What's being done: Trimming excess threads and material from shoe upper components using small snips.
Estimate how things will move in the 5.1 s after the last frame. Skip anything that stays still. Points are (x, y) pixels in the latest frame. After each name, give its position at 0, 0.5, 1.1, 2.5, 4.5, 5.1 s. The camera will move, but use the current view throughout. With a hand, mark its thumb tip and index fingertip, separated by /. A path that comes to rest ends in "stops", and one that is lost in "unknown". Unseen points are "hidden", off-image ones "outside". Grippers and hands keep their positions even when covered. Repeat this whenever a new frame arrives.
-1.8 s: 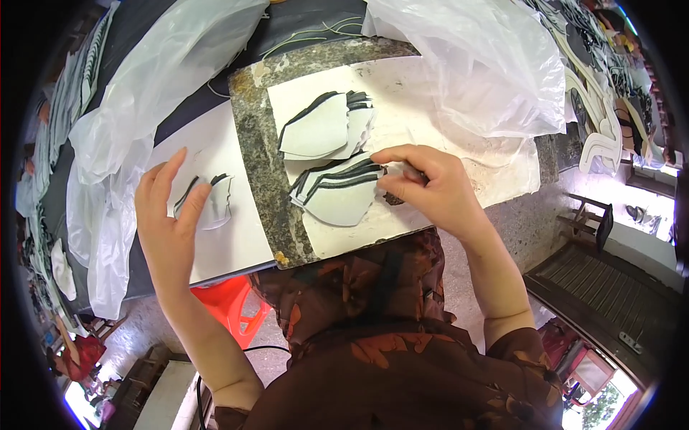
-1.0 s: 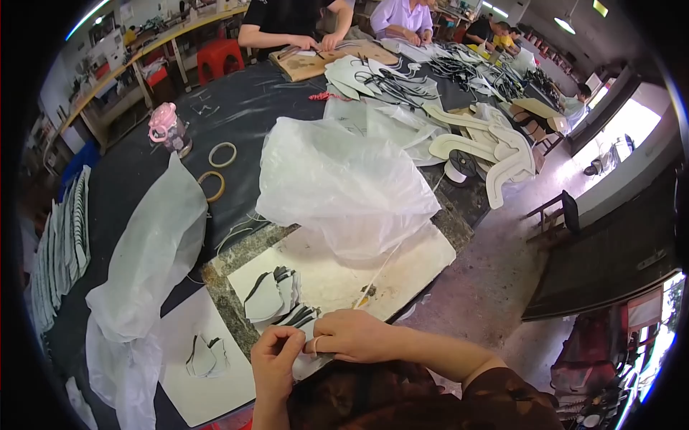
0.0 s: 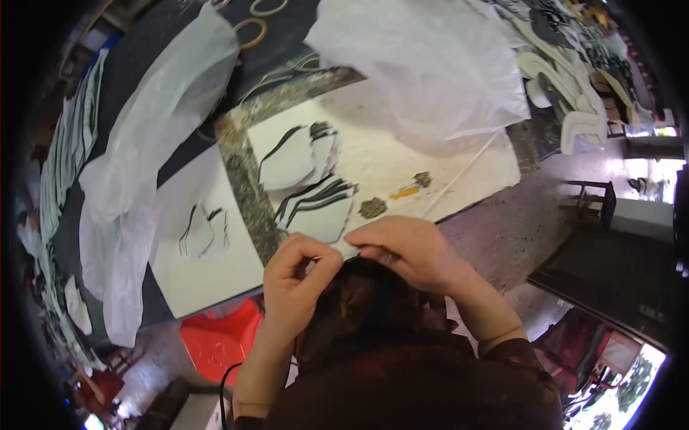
small metal thread snips: (382, 255) (383, 209) (366, 203) (352, 242) (328, 236) (336, 230)
gray shoe upper piece with black edge: (321, 220) (317, 228) (328, 236) (315, 247) (317, 255) (324, 252)
thin white tape strip: (433, 204) (426, 176) (417, 183) (402, 194) (395, 197) (404, 188)
left hand: (336, 259)/(330, 258) (319, 260)/(296, 227) (323, 267)/(311, 232) (324, 266)/(314, 248) (318, 273)/(314, 257) (318, 268)/(313, 254)
right hand: (361, 258)/(349, 244) (357, 221)/(358, 219) (351, 209)/(354, 206) (329, 252)/(332, 243) (319, 239)/(328, 235) (332, 236)/(335, 228)

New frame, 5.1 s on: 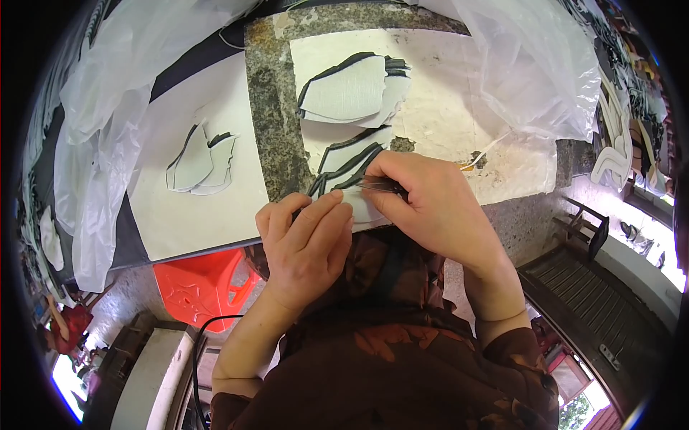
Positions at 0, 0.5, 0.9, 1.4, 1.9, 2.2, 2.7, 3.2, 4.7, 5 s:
small metal thread snips: (382, 185) (376, 179) (379, 170) (388, 177) (388, 169) (389, 161) (388, 172) (389, 170) (406, 145) (402, 142)
gray shoe upper piece with black edge: (360, 206) (364, 204) (367, 199) (365, 200) (369, 199) (371, 198) (370, 199) (369, 201) (377, 191) (372, 191)
thin white tape strip: (474, 161) (479, 160) (484, 155) (485, 156) (486, 153) (487, 149) stops
left hand: (343, 223)/(345, 207) (342, 220)/(349, 192) (343, 220)/(350, 192) (343, 219)/(347, 191) (344, 218)/(355, 193) (346, 226)/(361, 188) (345, 224)/(360, 188) (344, 220)/(354, 190) (345, 218)/(378, 171) (350, 217)/(375, 171)
right hand: (377, 191)/(381, 181) (385, 186)/(384, 172) (387, 177)/(387, 165) (385, 183)/(389, 174) (394, 176)/(394, 165) (396, 168)/(396, 156) (400, 175)/(396, 159) (405, 175)/(397, 160) (393, 151)/(398, 143) (391, 151)/(396, 144)

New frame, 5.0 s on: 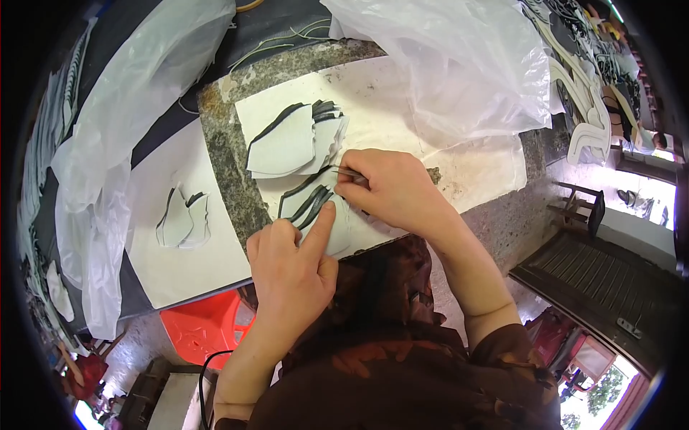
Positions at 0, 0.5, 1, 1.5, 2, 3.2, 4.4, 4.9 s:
small metal thread snips: (352, 175) (366, 191) (375, 186) (354, 190) (363, 182) (356, 198) (355, 183) (385, 203)
gray shoe upper piece with black edge: (331, 227) (327, 227) (326, 230) (317, 238) (319, 239) (330, 239) (339, 232) (187, 234)
thin white tape strip: (437, 160) (441, 169) (436, 170) (439, 163) (457, 159) (442, 167) (448, 164) (436, 172)
left hand: (316, 253)/(329, 208) (308, 254)/(309, 214) (326, 227)/(320, 198) (319, 215)/(311, 214) (327, 209)/(327, 210) (334, 209)/(337, 205) (342, 197)/(347, 190) (185, 223)/(176, 205)
right hand: (342, 186)/(348, 177) (350, 209)/(347, 187) (351, 207)/(351, 196) (331, 210)/(334, 201) (339, 202)/(341, 198) (364, 212)/(352, 191) (363, 187)/(347, 190) (368, 218)/(351, 209)

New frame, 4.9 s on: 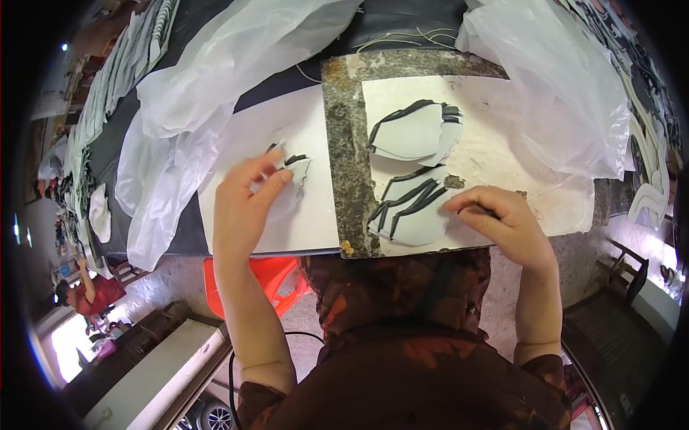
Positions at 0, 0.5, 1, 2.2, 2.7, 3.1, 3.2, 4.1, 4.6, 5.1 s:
small metal thread snips: (481, 211) (437, 264) (445, 250) (435, 212) (439, 211) (446, 208) (445, 206) (454, 187) (459, 180) (456, 178)
gray shoe upper piece with black edge: (421, 223) (421, 223) (421, 223) (415, 226) (420, 227) (424, 226) (425, 226) (430, 221) stops
thin white tape strip: (530, 195) (516, 223) (515, 226) (506, 204) (510, 201) (517, 195) (518, 194) (532, 186) stops
left hand: (284, 177)/(278, 158) (431, 235)/(429, 195) (408, 257)/(400, 253) (398, 247)/(404, 233) (400, 243)/(404, 230) (397, 236)/(406, 223) (399, 240)/(411, 218) (401, 240)/(419, 214) (404, 238)/(429, 208) (404, 237)/(431, 204)
right hand: (464, 220)/(450, 208) (443, 268)/(427, 253) (433, 265)/(428, 244) (422, 215)/(429, 212) (427, 215)/(434, 211) (438, 211)/(446, 206) (438, 210)/(446, 206) (450, 194)/(459, 187) (454, 183)/(461, 181) (449, 184)/(458, 180)

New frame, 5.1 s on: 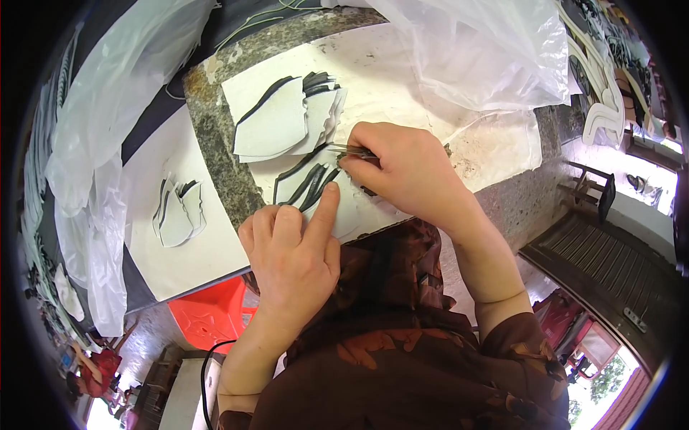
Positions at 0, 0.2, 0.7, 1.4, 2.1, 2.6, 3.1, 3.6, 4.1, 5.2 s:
small metal thread snips: (356, 152) (343, 164) (370, 158) (379, 176) (347, 195) (353, 192) (335, 185) (349, 145) (363, 155) (355, 183)
gray shoe upper piece with black edge: (340, 211) (340, 212) (334, 210) (327, 235) (307, 245) (326, 247) (333, 246) (325, 240) (312, 236) (246, 240)
thin white tape strip: (452, 138) (450, 141) (455, 139) (464, 157) (467, 141) (460, 144) (465, 144) (464, 145) (448, 151) (427, 160)
left hand: (318, 234)/(334, 191) (315, 234)/(333, 191) (306, 234)/(311, 192) (337, 218)/(334, 219) (308, 212)/(318, 210) (324, 210)/(331, 194) (332, 210)/(336, 191) (323, 205)/(328, 186) (255, 190)/(291, 185) (230, 238)/(231, 223)
right hand: (349, 162)/(361, 152) (347, 170)/(358, 160) (353, 172)/(358, 167) (353, 197)/(359, 200) (372, 196)/(339, 179) (357, 200)/(337, 176) (346, 179)/(343, 191) (339, 168)/(337, 184) (328, 187)/(338, 190) (322, 191)/(322, 192)

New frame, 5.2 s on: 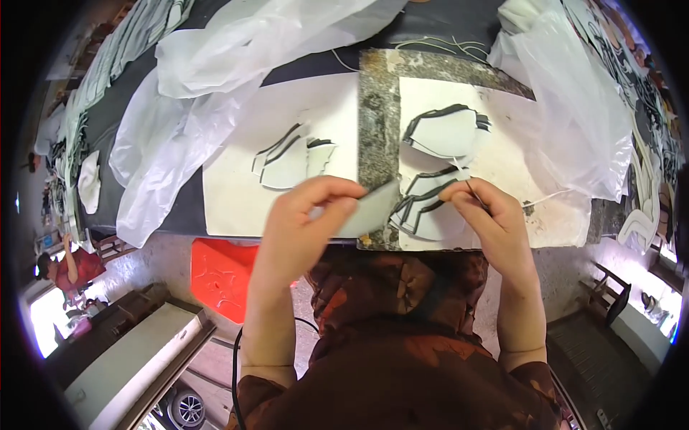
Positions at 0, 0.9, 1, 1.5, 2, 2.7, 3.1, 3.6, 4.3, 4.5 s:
small metal thread snips: (479, 201) (446, 266) (451, 248) (449, 224) (446, 208) (441, 204) (442, 203) (460, 192) (458, 189) (460, 185)
gray shoe upper piece with black edge: (366, 211) (284, 160) stops
thin white tape strip: (533, 202) (514, 227) (515, 231) (521, 219) (519, 214) (521, 213) (525, 212) (536, 207) stops
left hand: (351, 203)/(356, 191) (416, 243)/(413, 242) (417, 246)/(414, 248) (407, 243)/(418, 227) (408, 241)/(420, 225) (408, 242)/(418, 225) (410, 238)/(421, 224) (413, 232)/(427, 212) (416, 230)/(429, 210) (417, 230)/(432, 211)
right hand: (455, 197)/(448, 199) (431, 271)/(426, 256) (436, 261)/(433, 247) (429, 229)/(433, 226) (434, 211)/(441, 210) (433, 210)/(440, 207) (437, 209)/(442, 206) (455, 198)/(459, 194) (455, 196)/(459, 191) (456, 193)/(461, 187)

